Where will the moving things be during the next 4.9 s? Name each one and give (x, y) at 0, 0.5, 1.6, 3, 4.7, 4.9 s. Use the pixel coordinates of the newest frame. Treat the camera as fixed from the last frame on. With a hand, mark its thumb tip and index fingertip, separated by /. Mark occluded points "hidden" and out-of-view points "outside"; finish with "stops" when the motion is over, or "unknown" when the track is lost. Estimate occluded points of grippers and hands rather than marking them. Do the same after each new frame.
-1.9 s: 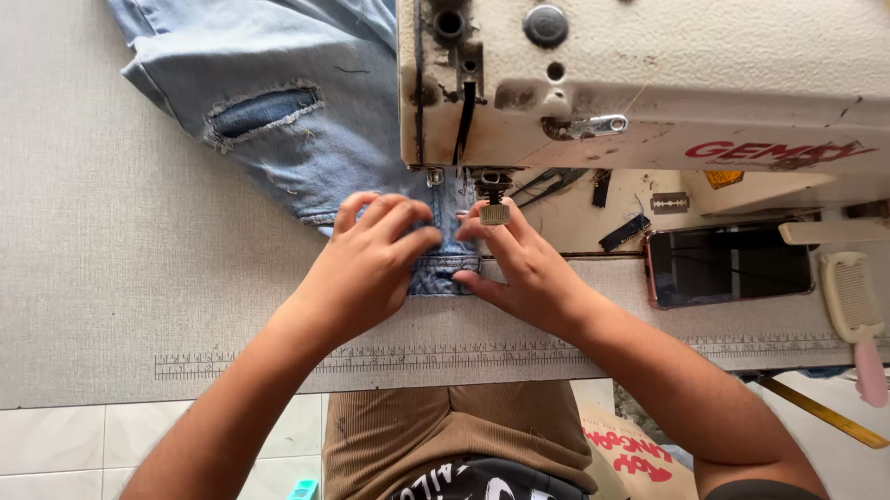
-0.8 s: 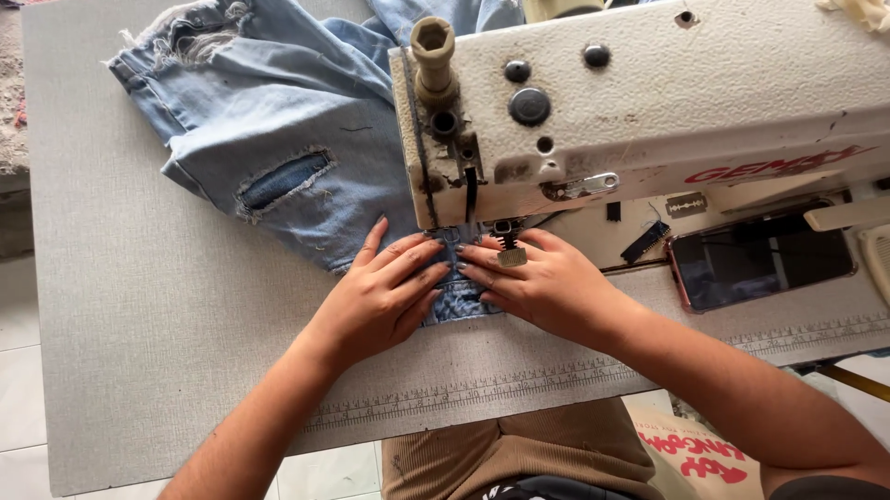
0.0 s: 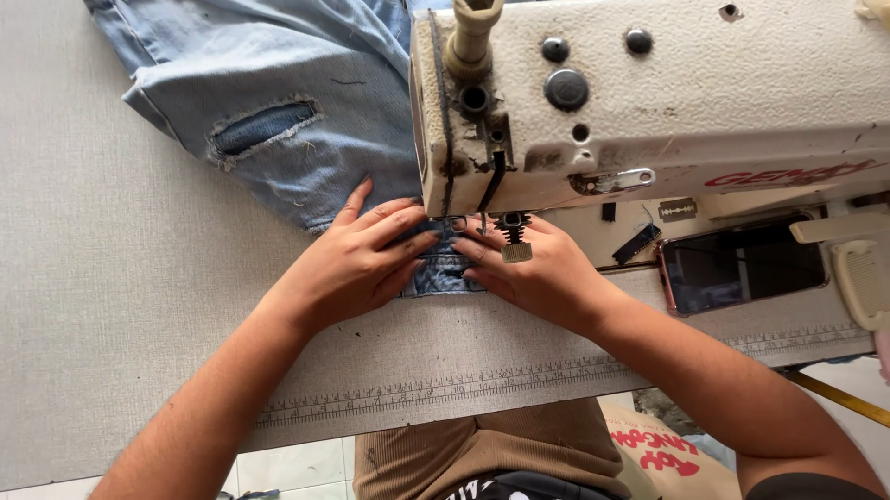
light blue ripped denim shorts: (323, 97) (327, 112) (318, 93) (328, 111) (308, 110) (311, 110)
left hand: (420, 260)/(433, 241) (420, 258)/(431, 239) (417, 244)/(424, 214) (428, 242)/(424, 218) (392, 294)/(395, 263) (391, 293)/(395, 262)
right hand: (469, 269)/(456, 243) (466, 266)/(456, 243) (468, 241)/(459, 224) (795, 263)/(821, 233) (840, 279)/(818, 263) (841, 296)/(822, 276)

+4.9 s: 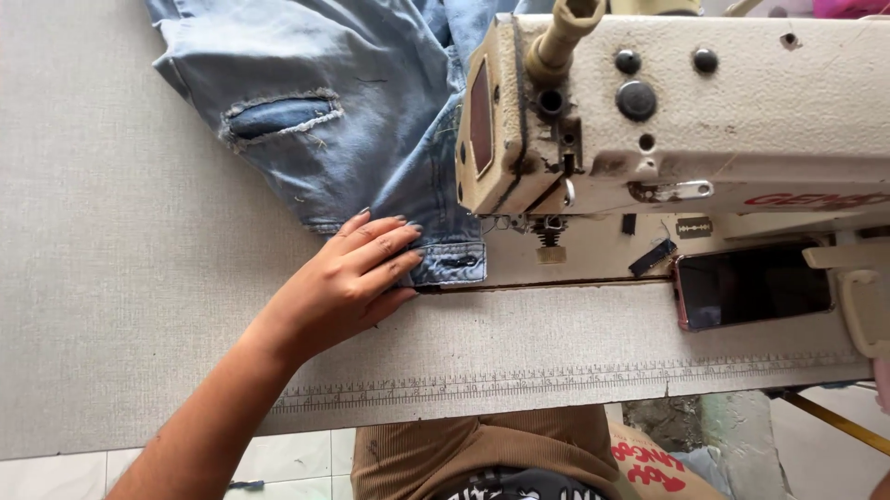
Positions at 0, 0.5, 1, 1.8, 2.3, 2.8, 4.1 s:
light blue ripped denim shorts: (355, 100) (355, 93) (317, 119) (291, 212) (288, 215) (293, 213) (276, 197)
black thread snips: hidden hidden (569, 227) (454, 436) hidden hidden (230, 323)
left hand: (413, 289)/(420, 258) (413, 289)/(423, 257) (357, 327)/(365, 294) (444, 434)/(470, 380) (397, 405)/(383, 370) (414, 374)/(404, 355) (251, 313)/(267, 316)

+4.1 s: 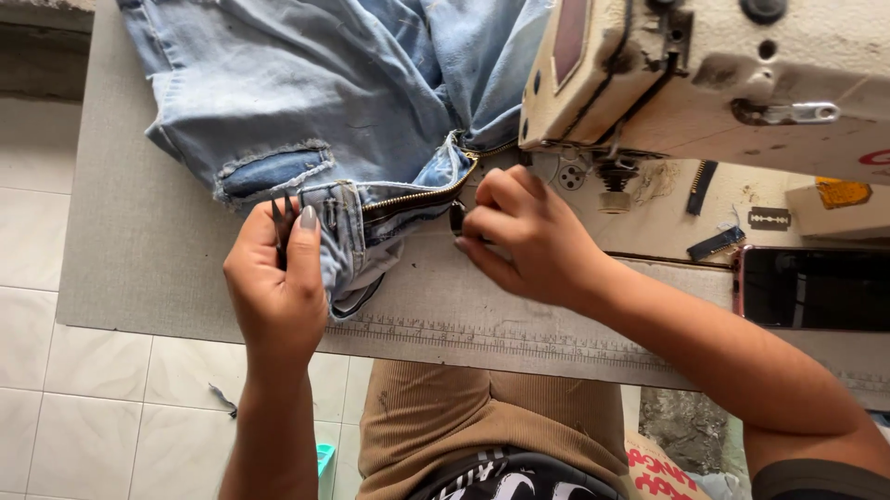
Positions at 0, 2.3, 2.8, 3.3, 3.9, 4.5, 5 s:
light blue ripped denim shorts: (341, 118) (360, 108) (364, 113) (381, 117) (361, 120) (370, 103) (362, 111)
black thread snips: (284, 229) (557, 314) stops
left hand: (305, 219)/(319, 226) (481, 200)/(505, 155) (507, 130)/(499, 135) (308, 145)/(279, 2) (438, 293)/(454, 246) (371, 195)/(404, 153) (367, 271)/(393, 242)
right hand: (459, 240)/(472, 229) (568, 188)/(542, 172) (517, 233)/(513, 220) (486, 235)/(491, 210) (486, 212)/(486, 185) (486, 161)/(479, 142) (477, 163)/(455, 130)

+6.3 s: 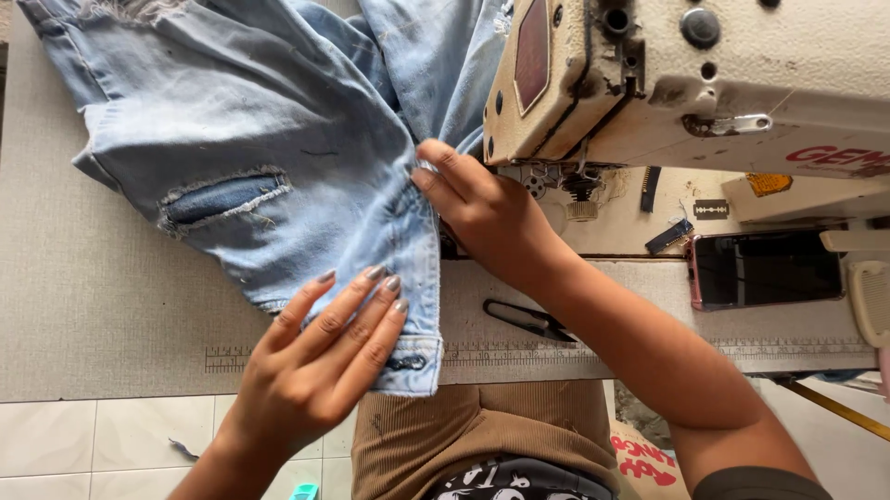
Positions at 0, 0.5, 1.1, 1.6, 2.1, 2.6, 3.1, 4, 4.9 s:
light blue ripped denim shorts: (313, 150) (321, 161) (335, 152) (350, 118) (400, 88) (383, 107) (394, 110) (396, 114) (407, 119)
black thread snips: (530, 319) (530, 319) (563, 285) (631, 267) stops
left hand: (380, 341)/(401, 311) (455, 352)/(462, 314) (459, 223)/(472, 196) (458, 161)/(486, 128) (485, 101)/(501, 82) (458, 185)/(477, 120) (481, 281)/(495, 193) (474, 351)/(509, 253) (499, 175)/(488, 186)
right hand: (440, 187)/(421, 171) (461, 204)/(442, 197) (563, 305)/(554, 284) (488, 276)/(482, 214) (487, 286)/(498, 223) (496, 253)/(496, 204) (557, 238)/(543, 219) (522, 212)/(544, 225) (498, 286)/(501, 211)

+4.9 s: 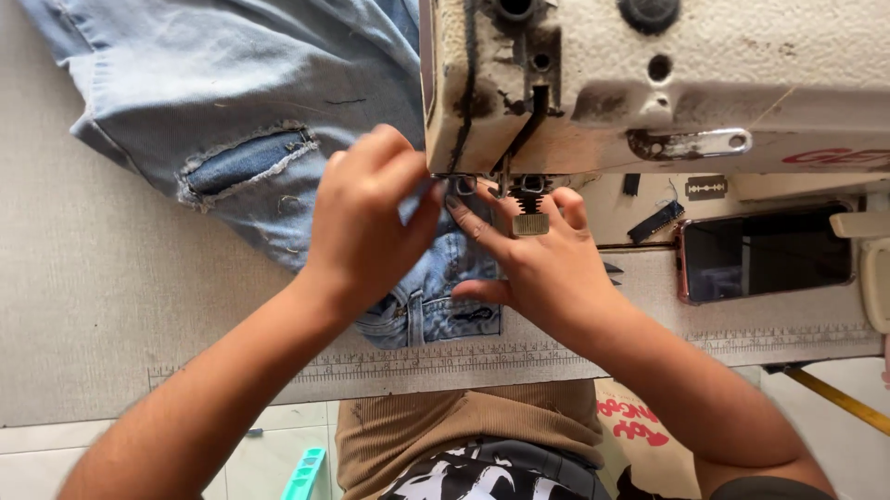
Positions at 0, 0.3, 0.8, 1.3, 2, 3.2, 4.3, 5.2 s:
light blue ripped denim shorts: (327, 114) (325, 120) (332, 115) (329, 115) (317, 133) (323, 127) stops
left hand: (435, 180)/(426, 193) (468, 176)/(450, 214) (413, 178)/(410, 190) outside/(122, 42) (462, 294)/(440, 211) (416, 244)/(413, 204) (406, 228)/(420, 159) (412, 230)/(417, 156)
right hand: (457, 292)/(455, 210) (451, 299)/(466, 238) (453, 300)/(461, 224) (457, 310)/(461, 220) (452, 316)/(457, 199) (453, 320)/(460, 193) (456, 309)/(464, 194) (457, 309)/(462, 194)

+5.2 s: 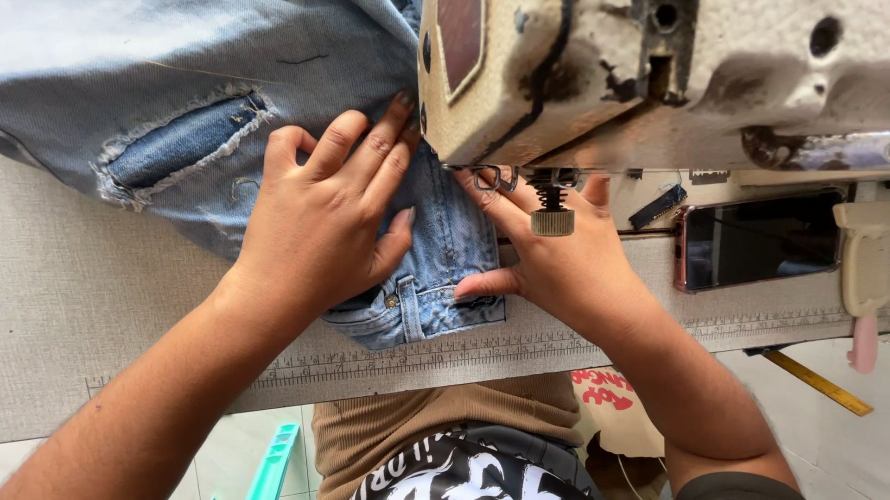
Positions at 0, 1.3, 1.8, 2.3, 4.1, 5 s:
light blue ripped denim shorts: (299, 86) (298, 47) (302, 50) (304, 40) outside (283, 10)
left hand: (407, 215)/(415, 127) (416, 216)/(422, 157) (435, 311)/(439, 232) (435, 309)/(439, 227) (429, 214)/(438, 176) (411, 181)/(428, 156)
right hand: (455, 300)/(464, 172) (446, 265)/(450, 201) (461, 274)/(458, 245) (457, 284)/(460, 236) (565, 166)/(482, 171) (479, 196)/(457, 166)

